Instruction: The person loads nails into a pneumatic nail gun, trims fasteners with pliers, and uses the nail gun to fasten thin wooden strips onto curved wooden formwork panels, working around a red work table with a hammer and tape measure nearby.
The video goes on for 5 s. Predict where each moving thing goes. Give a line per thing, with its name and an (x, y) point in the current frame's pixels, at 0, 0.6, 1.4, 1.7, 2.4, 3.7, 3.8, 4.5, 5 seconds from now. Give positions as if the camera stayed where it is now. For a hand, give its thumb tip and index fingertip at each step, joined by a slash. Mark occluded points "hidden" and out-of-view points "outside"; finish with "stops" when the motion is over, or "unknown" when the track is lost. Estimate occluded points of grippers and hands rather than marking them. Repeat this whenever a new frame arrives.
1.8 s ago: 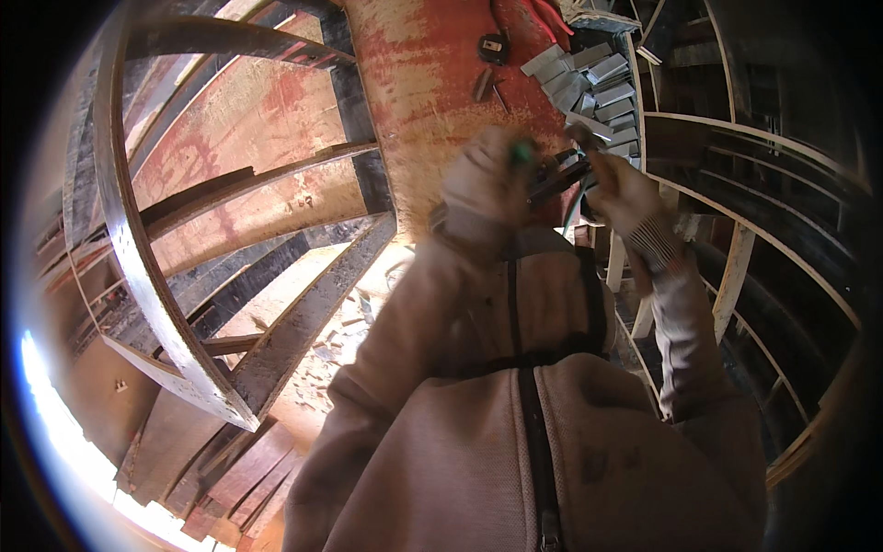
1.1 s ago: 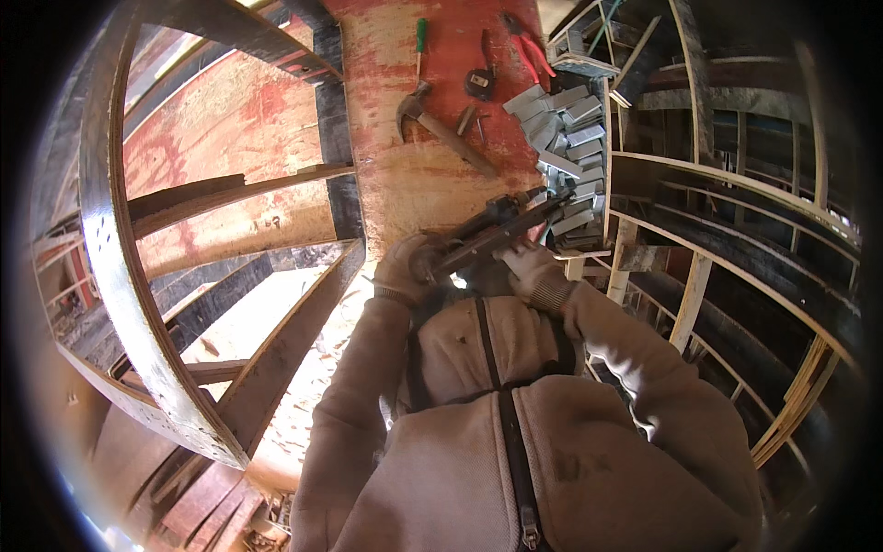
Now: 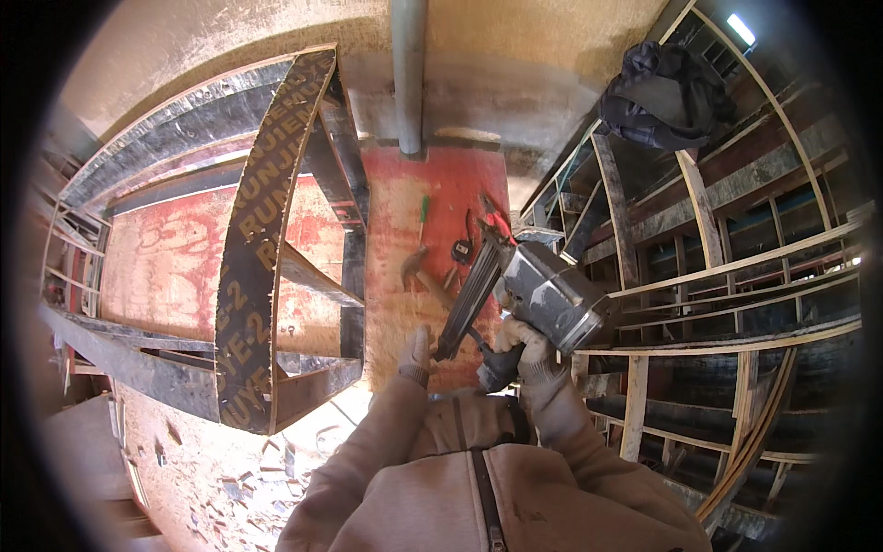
dark gray pneumatic nail gun: (524, 293) (514, 318) (494, 335) (492, 335) (572, 233) (547, 230) (547, 228) (429, 325) (414, 316)
left hand: (419, 324)/(426, 328) (405, 316)/(417, 318) (396, 323)/(416, 323) (395, 323)/(414, 323) (394, 308)/(414, 305) (413, 315)/(404, 287) (413, 314)/(400, 294) (424, 301)/(409, 298) (422, 330)/(398, 319)
right hand: (510, 323)/(511, 343) (486, 350)/(484, 352) (503, 388)/(503, 380) (505, 390)/(503, 379) (553, 269)/(531, 258) (557, 248)/(564, 271) (551, 250)/(552, 259) (419, 389)/(416, 322) (449, 276)/(464, 275)

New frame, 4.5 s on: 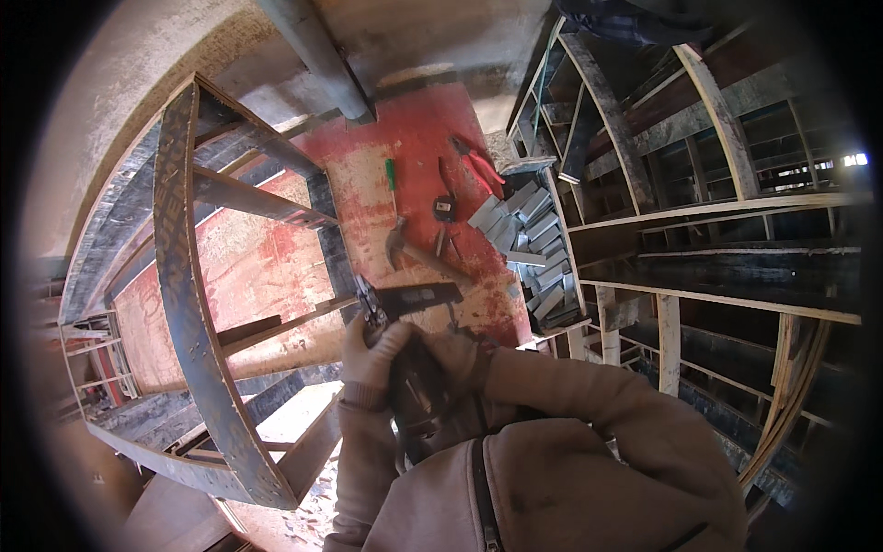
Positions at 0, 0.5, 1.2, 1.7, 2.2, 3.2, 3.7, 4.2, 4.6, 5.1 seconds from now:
dark gray pneumatic nail gun: (411, 359) (409, 360) (436, 360) (437, 370) (438, 361) (436, 359) (440, 356) (451, 347) (456, 347) (459, 347)
small dark metal plate: (441, 241) (427, 257) (394, 292) (404, 301) (406, 292) (412, 291) (415, 291) (421, 288) stops
thin metal pin: (455, 248) hidden hidden hidden hidden hidden (463, 254) (418, 272) (416, 278) (414, 286)
left hand: (402, 323)/(391, 312) (415, 343)/(391, 329) (447, 332)/(404, 300) (428, 322)/(398, 296) (423, 309)/(400, 271) (408, 289)/(409, 276) (400, 276)/(417, 264) (401, 274)/(418, 255) (407, 270)/(420, 252) (407, 271)/(425, 256)
right hand: (432, 396)/(409, 327) (441, 241)/(458, 235) (406, 287)/(391, 273) (410, 293)/(398, 277) (413, 288)/(409, 276) (456, 257)/(467, 240) (463, 243)/(462, 239) (425, 259)/(417, 244) (436, 282)/(423, 279) (424, 268)/(420, 263)

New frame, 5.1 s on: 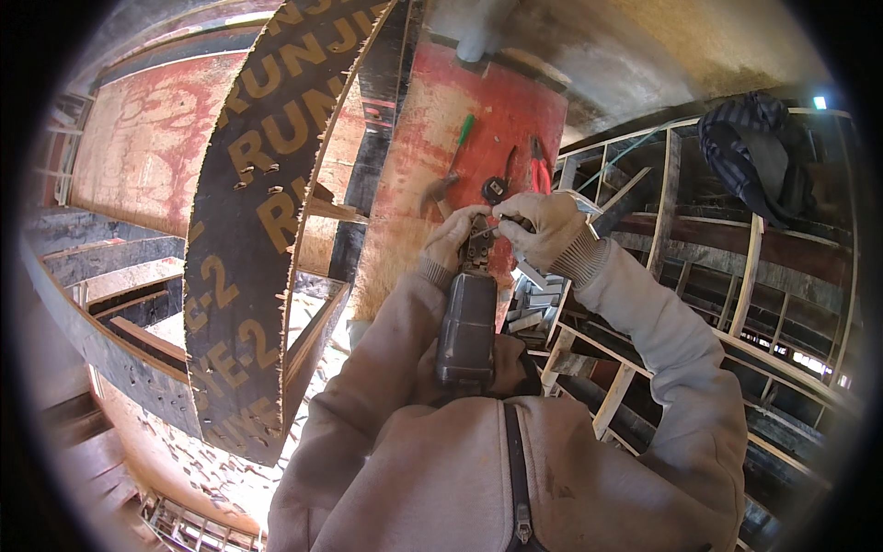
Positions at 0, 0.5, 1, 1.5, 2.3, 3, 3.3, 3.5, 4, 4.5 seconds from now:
thin metal pin: (484, 232) (497, 234) (495, 235) (500, 233) (508, 231) hidden hidden hidden hidden hidden
left hand: (463, 213)/(486, 211) (464, 215)/(488, 209) (464, 214)/(488, 209) (473, 220)/(488, 212) (476, 221)/(493, 224) (470, 215)/(492, 219) (474, 215)/(491, 218) (475, 218)/(491, 220) (491, 237)/(496, 228) (493, 235)/(498, 231)
right hand: (506, 223)/(502, 215) (506, 232)/(522, 231) (503, 230)/(521, 227) (502, 253)/(512, 247) (537, 222)/(520, 232) (500, 228)/(495, 209) (493, 229)/(491, 202) (499, 220)/(519, 214) (491, 212)/(494, 248) (486, 219)/(500, 219)

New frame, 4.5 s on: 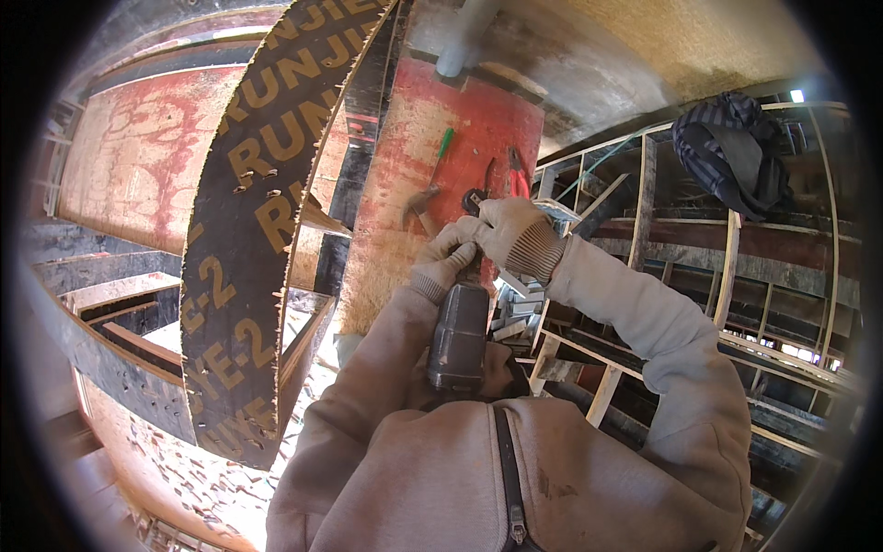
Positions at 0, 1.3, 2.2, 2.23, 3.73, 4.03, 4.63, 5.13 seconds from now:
right hand: (468, 228)/(481, 229) (508, 230)/(499, 240) (495, 229)/(503, 229) (495, 227)/(504, 227) (498, 237)/(503, 235) (520, 255)/(506, 263) (495, 276)/(497, 271) (480, 230)/(473, 248)

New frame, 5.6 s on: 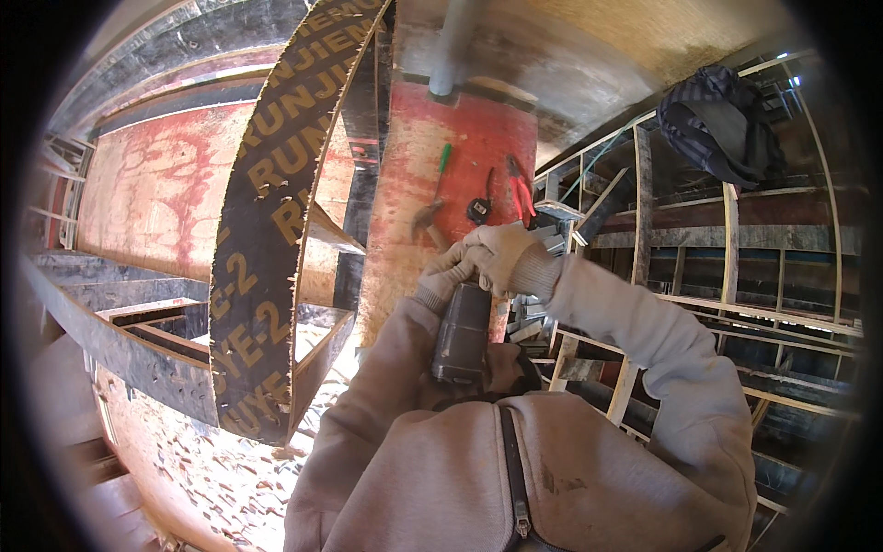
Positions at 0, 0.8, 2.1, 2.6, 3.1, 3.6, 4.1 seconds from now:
left hand: (471, 259)/(484, 255) (455, 245)/(485, 245) (483, 270)/(485, 260) (485, 273)/(486, 268) (489, 264)/(491, 254) (478, 279)/(484, 265) (485, 279)/(492, 267)
right hand: (475, 267)/(470, 257) (478, 278)/(489, 277) (492, 240)/(486, 247) (499, 282)/(500, 249) (497, 267)/(492, 251) (510, 200)/(523, 194) (513, 198)/(518, 200)

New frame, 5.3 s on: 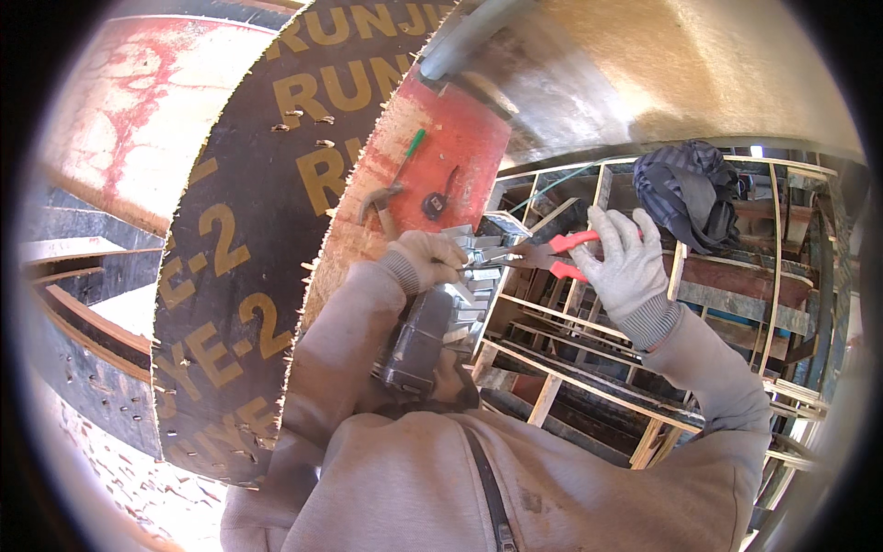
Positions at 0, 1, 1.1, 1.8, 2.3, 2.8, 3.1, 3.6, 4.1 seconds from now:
dark gray pneumatic nail gun: (422, 328) (430, 333) (430, 335) (437, 350) (431, 344) stops
red-handled pliers: (549, 255) (525, 274) (532, 279) (543, 326) (545, 315) (548, 301) stops
thin metal pin: (476, 264) (471, 273) (477, 279) (484, 308) (487, 300) (490, 287) stops
left hand: (454, 281)/(461, 268) (461, 285)/(468, 275) (466, 288)/(473, 273) (474, 307)/(489, 288) (470, 307)/(486, 275) stops
right hand: (587, 264)/(581, 245) (576, 271)/(553, 226) (580, 281)/(557, 234) (589, 349)/(580, 316) (598, 340)/(582, 301) (592, 323)/(577, 281) (590, 323)/(574, 280) (591, 320)/(571, 274) (594, 314)/(571, 267)

